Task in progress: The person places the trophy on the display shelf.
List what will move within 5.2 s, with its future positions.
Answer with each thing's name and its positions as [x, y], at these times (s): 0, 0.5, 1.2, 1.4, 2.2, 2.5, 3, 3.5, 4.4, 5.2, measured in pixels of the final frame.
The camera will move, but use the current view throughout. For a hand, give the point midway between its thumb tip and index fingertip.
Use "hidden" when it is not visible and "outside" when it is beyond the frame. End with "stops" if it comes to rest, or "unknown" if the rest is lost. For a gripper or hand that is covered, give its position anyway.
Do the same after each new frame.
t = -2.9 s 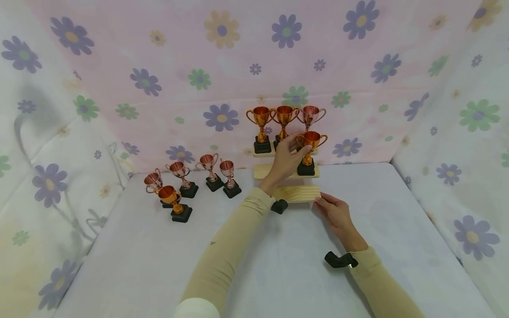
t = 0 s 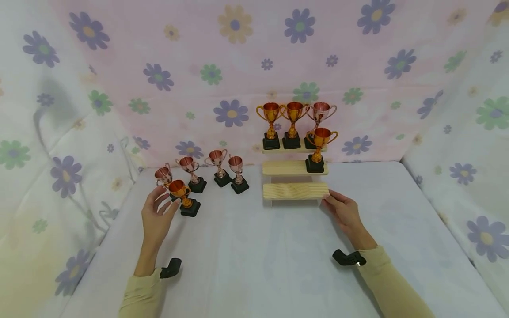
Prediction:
gold trophy with black base: [184, 198] [185, 197] [186, 198] [187, 199] [190, 206] [198, 210] [224, 194] [259, 186] [286, 159] [294, 152]
left hand: [166, 192] [168, 187] [176, 190] [177, 191] [180, 195] [188, 198] [215, 184] [252, 174] [283, 146] [291, 140]

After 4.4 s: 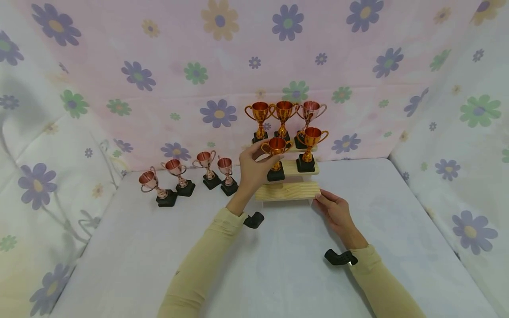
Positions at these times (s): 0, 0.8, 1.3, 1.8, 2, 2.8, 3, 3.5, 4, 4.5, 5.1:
gold trophy with black base: [277, 159] [284, 152] stops
left hand: [273, 147] [281, 140] [283, 140] [281, 143] [273, 149] [220, 201] [201, 209] [158, 217] [125, 201] [141, 189] [153, 183]

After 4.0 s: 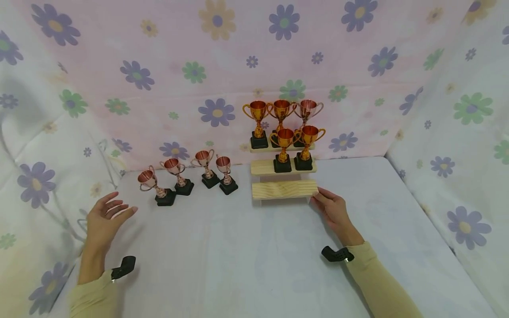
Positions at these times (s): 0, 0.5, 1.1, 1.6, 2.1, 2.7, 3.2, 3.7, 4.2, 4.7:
rose-bronze trophy with black base: [156, 187] [156, 187] [157, 189] [157, 189] [152, 192] [153, 201] [173, 207] [198, 203] [223, 195] [242, 172]
left hand: [124, 200] [140, 189] [152, 182] [146, 177] [141, 180] [142, 188] [162, 196] [190, 194] [216, 185] [236, 161]

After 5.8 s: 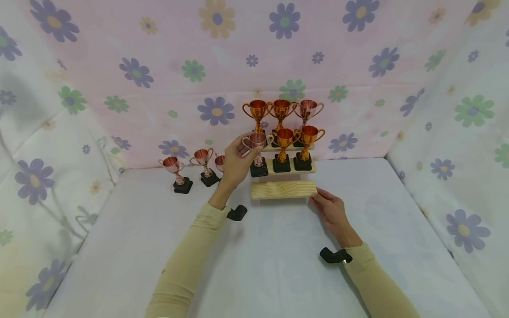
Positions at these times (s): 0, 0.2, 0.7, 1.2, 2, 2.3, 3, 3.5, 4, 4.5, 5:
left hand: [253, 141] [256, 140] [255, 138] [247, 146] [214, 195] [195, 199] [149, 172] [159, 162] [165, 164] [170, 167] [168, 170]

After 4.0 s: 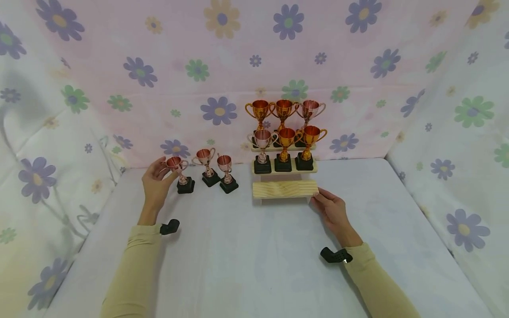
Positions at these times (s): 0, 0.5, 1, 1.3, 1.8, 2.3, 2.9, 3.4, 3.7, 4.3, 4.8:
rose-bronze trophy with black base: [180, 175] [180, 176] [179, 179] [184, 183] [194, 189] [212, 192] [245, 188] [264, 180] [277, 178] [297, 176] [306, 174]
left hand: [167, 163] [172, 166] [170, 170] [173, 173] [186, 179] [204, 182] [241, 177] [261, 170] [274, 167] [294, 168] [304, 165]

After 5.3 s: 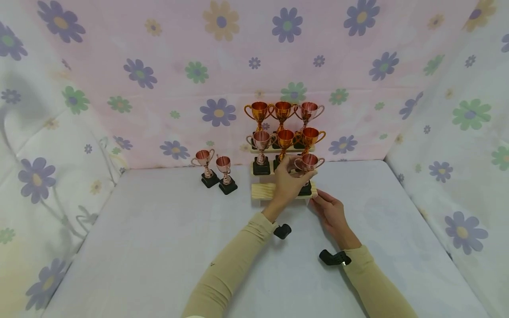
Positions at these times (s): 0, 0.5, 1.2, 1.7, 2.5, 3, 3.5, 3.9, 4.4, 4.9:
rose-bronze trophy with black base: [206, 168] [206, 168] [206, 168] [206, 168] [206, 168] [206, 168] [206, 168] [190, 170] [227, 178] [270, 176]
left hand: [304, 165] [296, 167] [258, 209] [216, 207] [179, 178] [195, 164] [199, 159] [180, 158] [217, 166] [265, 165]

